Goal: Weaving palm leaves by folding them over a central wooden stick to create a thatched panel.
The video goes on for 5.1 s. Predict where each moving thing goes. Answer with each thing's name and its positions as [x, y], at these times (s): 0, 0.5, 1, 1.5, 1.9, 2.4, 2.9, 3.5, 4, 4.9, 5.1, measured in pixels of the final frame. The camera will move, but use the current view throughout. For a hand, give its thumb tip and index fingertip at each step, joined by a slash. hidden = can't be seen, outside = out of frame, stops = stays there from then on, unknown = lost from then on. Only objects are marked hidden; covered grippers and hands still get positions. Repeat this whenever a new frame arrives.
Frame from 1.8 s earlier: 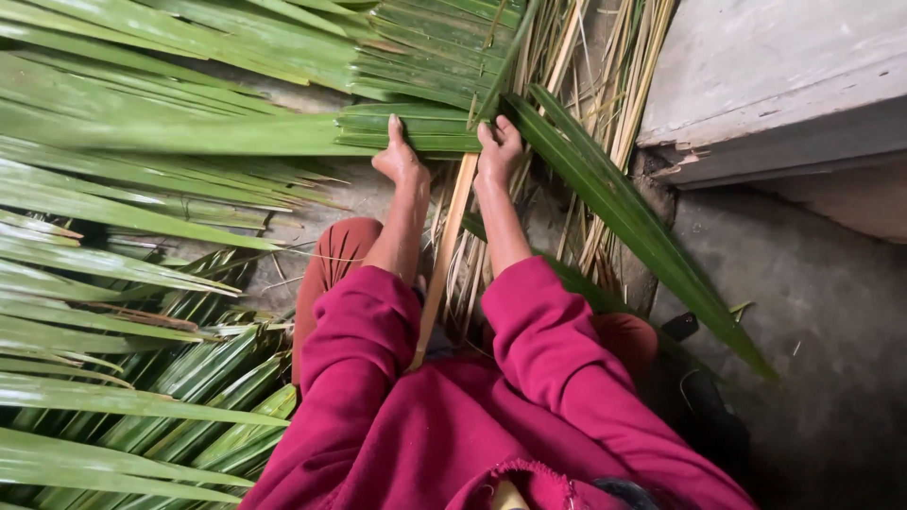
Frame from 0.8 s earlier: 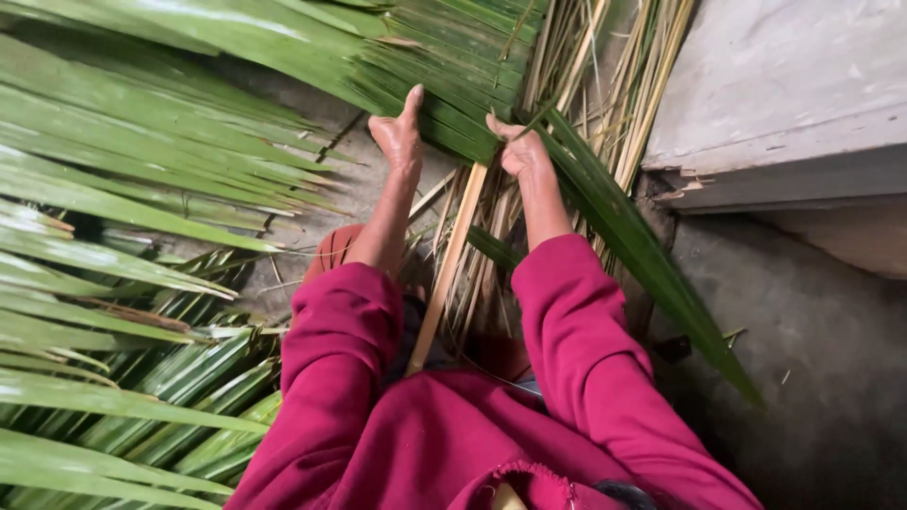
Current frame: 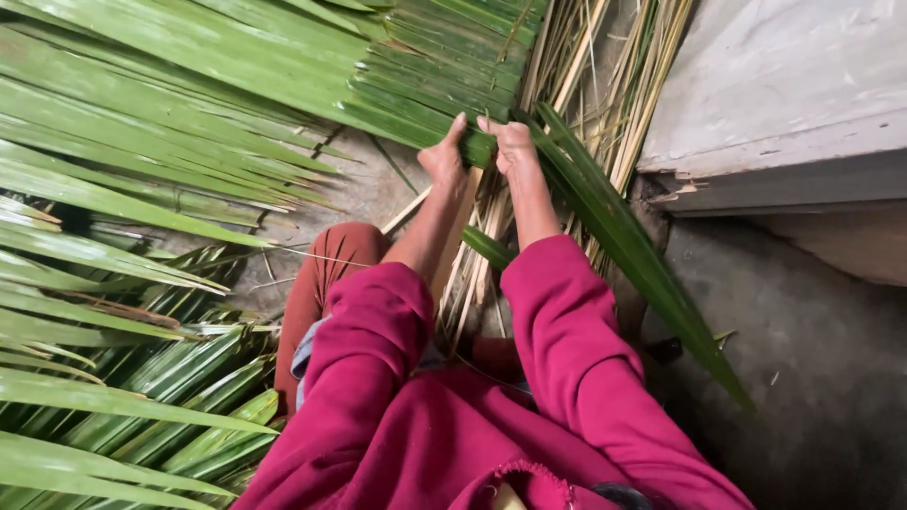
thatched palm panel on wooden stick: [446, 68] [446, 66] [446, 67] [459, 65] [461, 62] [451, 67] [454, 73] [451, 69] [456, 63] [466, 55] [465, 53]
folded green palm leaf: [390, 122] [389, 120] [388, 124] [398, 131] [398, 134] [396, 128] [398, 131] [396, 128] [399, 119] [408, 120] [406, 117]
thin green stitching strip: [489, 116] [492, 63] [490, 121] [517, 86] [514, 73] [753, 204] [542, 92] [528, 139] [540, 172] [567, 159] [572, 84]
left hand: [467, 113]/[450, 128] [463, 116]/[447, 130] [466, 116]/[457, 133] [465, 128]/[466, 139] [467, 131]/[467, 144] [470, 120]/[457, 141] [468, 119]/[458, 139] [466, 122]/[458, 136] [473, 109]/[463, 127] [482, 105]/[465, 120] [477, 114]/[460, 126]
right hand: [480, 122]/[491, 124] [477, 117]/[488, 125] [465, 119]/[482, 128] [517, 76]/[533, 48] [524, 51]/[518, 53] [510, 103]/[506, 106] [496, 111]/[498, 109] [482, 119]/[488, 115] [510, 141]/[510, 120] [515, 160]/[515, 151] [494, 141]/[494, 142]

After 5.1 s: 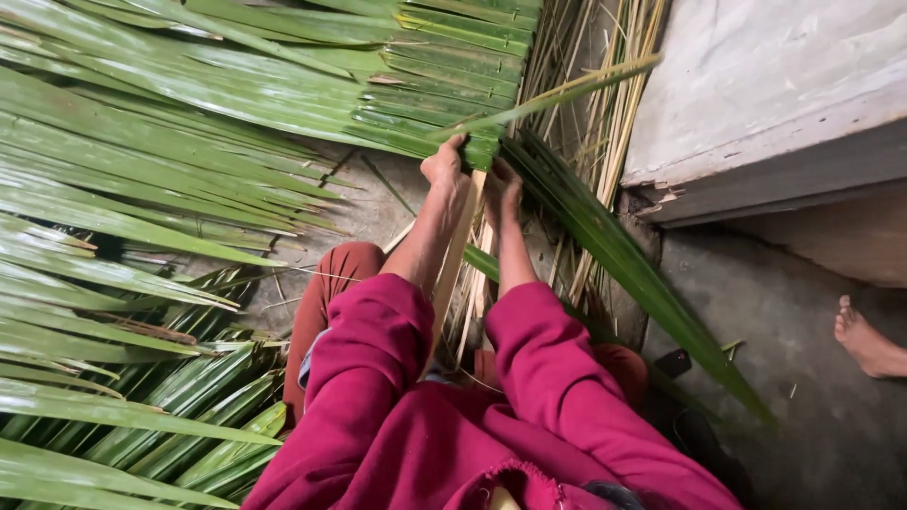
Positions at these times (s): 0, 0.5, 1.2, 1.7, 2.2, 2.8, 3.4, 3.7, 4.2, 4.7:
thatched palm panel on wooden stick: [445, 78] [442, 83] [440, 85] [436, 90] [422, 99] [426, 100] stops
folded green palm leaf: [394, 140] [391, 143] [390, 144] [384, 148] [377, 156] [378, 160] [381, 167] stops
thin green stitching strip: [546, 99] [536, 160] [534, 168] [521, 168] [489, 101] [490, 111] [500, 142] [484, 90] [485, 83] [469, 96]
left hand: [460, 133]/[446, 146] [468, 129]/[452, 145] [461, 133]/[448, 149] [452, 141]/[442, 160] [438, 143]/[435, 161] [441, 170]/[454, 134] [437, 170]/[443, 136] stops
right hand: [478, 157]/[478, 158] [480, 152]/[475, 148] [483, 158]/[481, 149] [462, 152]/[467, 149] [495, 146]/[492, 145] [488, 144]/[505, 139] [539, 106]/[563, 88] [501, 113]/[494, 109] [478, 113]/[466, 113] [478, 134]/[480, 108]

